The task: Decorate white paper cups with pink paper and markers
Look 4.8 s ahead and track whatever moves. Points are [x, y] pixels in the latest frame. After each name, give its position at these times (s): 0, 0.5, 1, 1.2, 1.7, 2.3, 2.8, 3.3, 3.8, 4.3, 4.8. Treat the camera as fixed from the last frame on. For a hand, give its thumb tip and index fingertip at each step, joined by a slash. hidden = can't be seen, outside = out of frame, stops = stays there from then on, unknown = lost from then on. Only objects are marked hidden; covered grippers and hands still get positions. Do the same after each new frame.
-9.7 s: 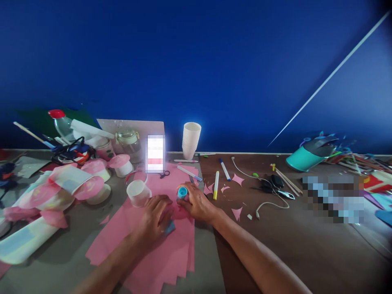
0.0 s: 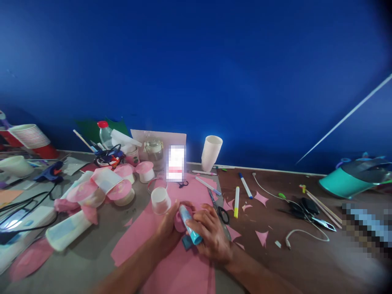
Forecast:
blue and white glue stick: [190, 224] [192, 222] [191, 224] [191, 224] [189, 232] [194, 224] [196, 222] [198, 222] [195, 222] [193, 224] [192, 227]
left hand: [180, 199]/[191, 206] [181, 201]/[186, 203] [179, 199]/[189, 204] [181, 200]/[192, 207] [180, 198]/[191, 207] [181, 198]/[198, 211] [180, 197]/[196, 213] [179, 199]/[187, 198] [182, 200]/[188, 199] unknown
right hand: [195, 231]/[183, 222] [197, 226]/[186, 218] [193, 228]/[188, 221] [192, 228]/[186, 222] [189, 240]/[186, 232] [193, 228]/[190, 222] [196, 225]/[193, 219] [197, 227]/[195, 219] [194, 225]/[188, 217] [197, 229]/[185, 221] [195, 232]/[186, 227]

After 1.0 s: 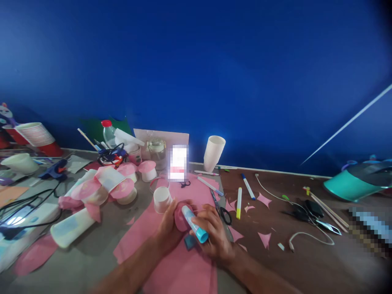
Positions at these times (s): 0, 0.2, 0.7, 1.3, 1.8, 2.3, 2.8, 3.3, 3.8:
blue and white glue stick: [194, 224] [194, 223] [192, 232] [197, 224] [199, 222] [201, 222] [197, 222] [196, 224] [195, 227]
left hand: [181, 198]/[191, 204] [183, 199]/[194, 207] [182, 197]/[194, 207] [183, 198]/[200, 211] [183, 197]/[198, 213] [182, 199]/[189, 198] [184, 200]/[191, 199] unknown
right hand: [196, 228]/[191, 221] [195, 228]/[189, 222] [191, 239]/[188, 232] [196, 228]/[193, 222] [199, 225]/[196, 219] [200, 227]/[198, 219] [197, 225]/[191, 217] [199, 229]/[188, 221] [197, 232]/[188, 226]

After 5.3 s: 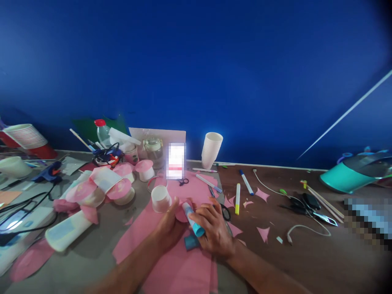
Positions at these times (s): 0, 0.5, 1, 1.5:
right hand: [199, 222]/[185, 214] [200, 219]/[193, 213] [197, 227]/[186, 220] [195, 226]/[187, 219]

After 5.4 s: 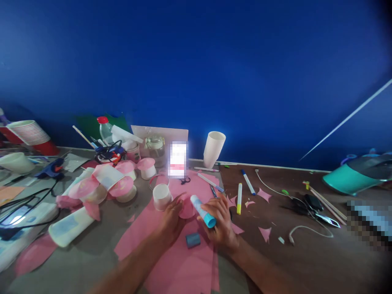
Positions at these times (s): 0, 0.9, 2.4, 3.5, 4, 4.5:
blue and white glue stick: [203, 212] [209, 201] [210, 194] [209, 200] [206, 206] [213, 199]
pink paper circle: [187, 208] hidden [198, 210] [197, 213] [196, 212] [198, 214]
right hand: [203, 213]/[199, 206] [208, 207]/[203, 195] [208, 200]/[206, 188] [208, 201]/[206, 199] [200, 207]/[198, 204] [217, 191]/[211, 199]

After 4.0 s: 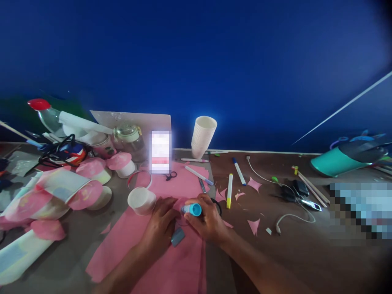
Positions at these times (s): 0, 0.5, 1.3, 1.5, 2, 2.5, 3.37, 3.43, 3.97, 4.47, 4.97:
blue and white glue stick: [192, 210] [200, 201] [202, 200] [205, 194] [209, 184] [197, 191] [189, 206] [192, 206] stops
pink paper circle: [182, 212] [185, 214] [186, 213] [186, 211] [183, 206] [186, 212] [176, 216] [174, 217] [161, 221] [165, 220] [167, 222]
left hand: [170, 216]/[179, 218] [169, 219]/[179, 220] [171, 217]/[180, 219] [172, 215]/[180, 219] [171, 213]/[178, 215] [173, 217]/[183, 218] [179, 216]/[177, 208] [179, 216]/[176, 208] [163, 220]/[168, 208] [173, 215]/[170, 210] [178, 218]/[170, 219]
right hand: [185, 212]/[184, 208] [204, 193]/[199, 199] [203, 192]/[198, 197] [215, 185]/[205, 191] [220, 180]/[210, 180] [193, 203]/[197, 187] [185, 226]/[189, 205] [188, 221]/[192, 202] [204, 197]/[194, 196] [199, 201]/[193, 198] [199, 200]/[193, 201]

